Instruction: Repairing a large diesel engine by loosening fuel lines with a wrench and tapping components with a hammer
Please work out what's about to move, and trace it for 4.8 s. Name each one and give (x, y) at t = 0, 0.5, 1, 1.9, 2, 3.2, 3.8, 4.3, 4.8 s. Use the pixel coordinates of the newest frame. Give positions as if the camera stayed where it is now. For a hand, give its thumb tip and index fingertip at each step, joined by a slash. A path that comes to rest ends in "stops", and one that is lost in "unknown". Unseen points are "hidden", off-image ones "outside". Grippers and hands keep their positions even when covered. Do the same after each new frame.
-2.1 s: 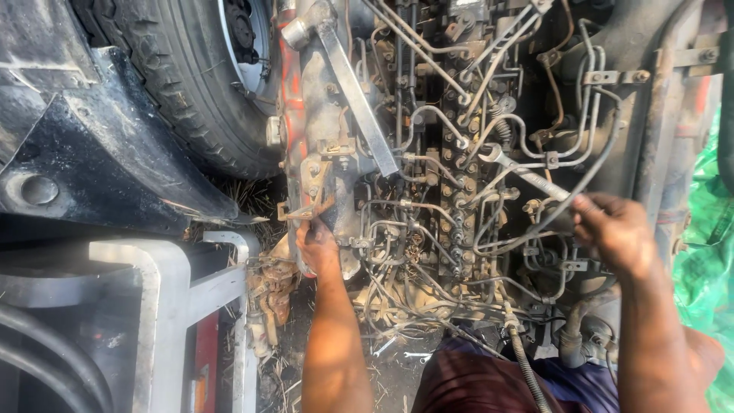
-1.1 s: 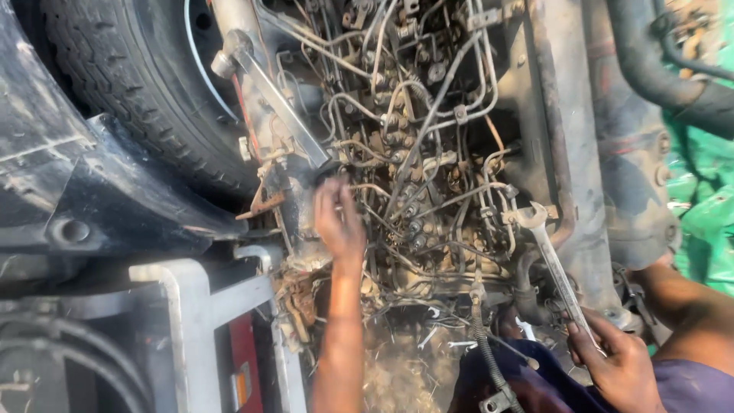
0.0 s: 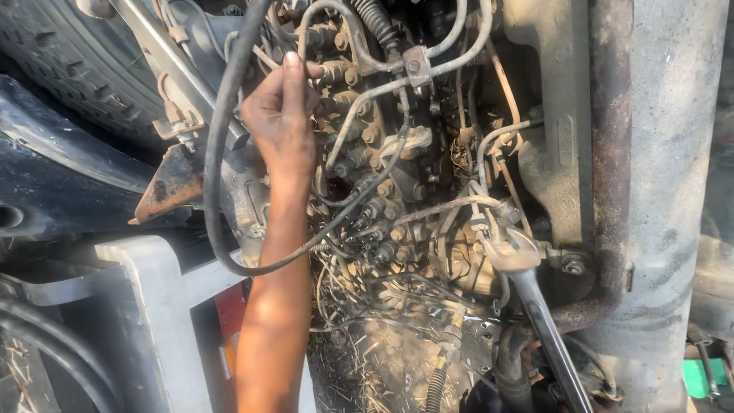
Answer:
silver open-end wrench: (541, 321) (393, 221) (369, 209) (361, 184) (385, 162) (359, 195) (389, 146) (384, 178) (347, 201)
left hand: (293, 68)/(320, 75) (230, 27)/(245, 19) (234, 33)/(243, 47) (211, 16)/(259, 42) (213, 17)/(260, 43) (213, 12)/(255, 45) (214, 17)/(259, 43) (211, 16)/(256, 51) (211, 18)/(254, 53)
right hand: (577, 355)/(576, 348) (424, 279)/(434, 303) (390, 272)/(379, 279) (374, 242)/(384, 232) (419, 200)/(430, 203) (373, 268)/(372, 264) (415, 167)/(442, 165) (422, 213)/(430, 205) (361, 251)/(352, 271)

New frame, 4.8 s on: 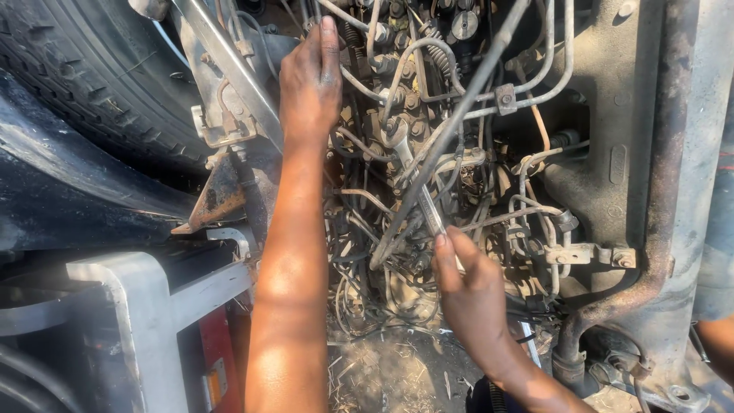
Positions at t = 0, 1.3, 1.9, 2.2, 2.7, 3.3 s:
silver open-end wrench: (425, 200) (430, 194) (501, 142) (466, 178) (427, 195) (432, 189)
right hand: (443, 244)/(430, 264) (454, 250)/(449, 226) (543, 151)/(538, 156) (505, 213)/(492, 201) (453, 251)/(444, 232) (458, 235)/(455, 223)

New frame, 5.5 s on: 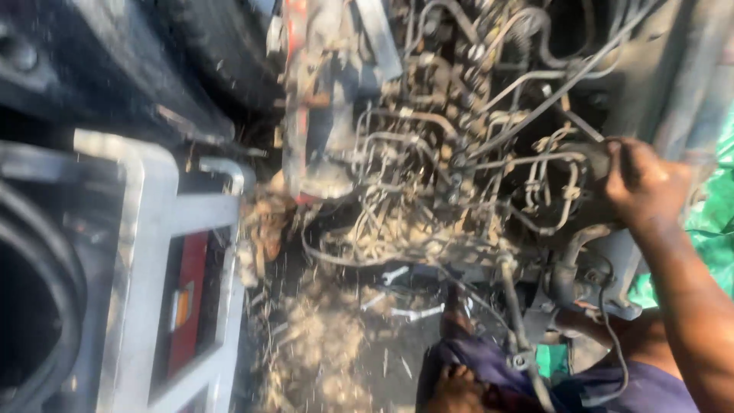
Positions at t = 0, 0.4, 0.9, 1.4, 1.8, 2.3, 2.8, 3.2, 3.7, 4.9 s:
silver open-end wrench: (585, 127) (580, 131) (566, 118) (565, 126) (572, 131) (524, 136) (498, 134) (505, 122) (553, 93) (547, 79)
left hand: outside/(482, 395) (490, 378)/(477, 369) unknown
right hand: (618, 145)/(614, 141) (612, 148)/(613, 145) (600, 130)/(603, 131) (591, 143)/(596, 134) (593, 164)/(600, 137) (534, 175)/(519, 176) (512, 166)/(505, 164) (533, 153)/(525, 158) (579, 112)/(579, 131) (583, 80)/(610, 91)

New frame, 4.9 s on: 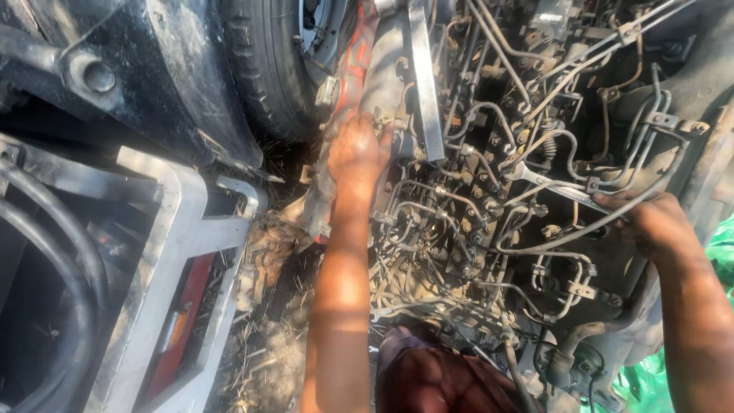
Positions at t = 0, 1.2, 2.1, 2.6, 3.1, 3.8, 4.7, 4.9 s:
silver open-end wrench: (564, 190) (517, 221) (512, 218) (511, 218) (524, 207) (534, 210) (507, 205) (545, 194)
right hand: (595, 199)/(617, 214) (526, 248)/(522, 266) (521, 245)/(519, 273) (518, 246)/(515, 270) (549, 257)/(542, 233) (549, 244)/(539, 247) (513, 238)/(501, 242) (574, 214)/(578, 220)

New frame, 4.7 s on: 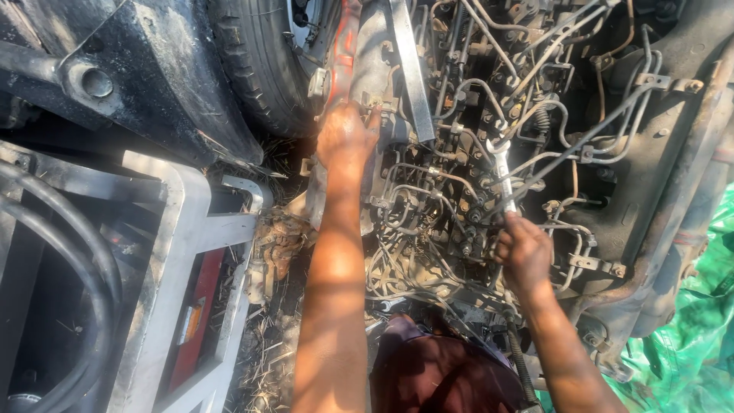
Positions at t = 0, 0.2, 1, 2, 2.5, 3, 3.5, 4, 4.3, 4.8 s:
silver open-end wrench: (505, 182) (544, 169) (519, 194) (544, 186) (517, 186) (571, 173) (521, 194) (518, 192) (512, 192) (553, 173)
right hand: (512, 216)/(500, 220) (575, 187)/(580, 193) (540, 222)/(530, 240) (572, 207)/(568, 212) (532, 215)/(525, 222) (599, 195)/(592, 211) (539, 223)/(529, 233) (534, 224)/(523, 232) (524, 227)/(510, 240) (580, 177)/(584, 193)

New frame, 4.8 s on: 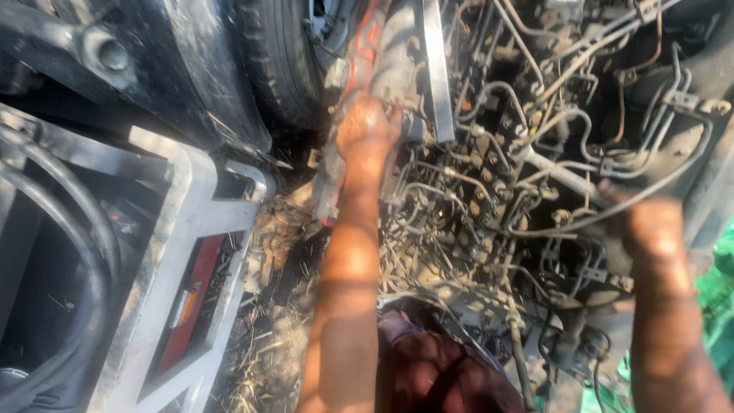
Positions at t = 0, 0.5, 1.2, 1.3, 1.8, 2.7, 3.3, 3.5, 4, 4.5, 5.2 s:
silver open-end wrench: (568, 178) (566, 186) (523, 197) (520, 196) (519, 195) (553, 195) (518, 197) (520, 196) (555, 181) (550, 194) (525, 190)
right hand: (595, 184)/(598, 200) (614, 199)/(611, 225) (525, 233)/(514, 243) (519, 231)/(508, 245) (517, 226)/(509, 240) (576, 231)/(572, 233) (521, 230)/(506, 243) (521, 231)/(509, 245) (591, 209)/(584, 205) (577, 226)/(568, 232) (536, 222)/(527, 231)

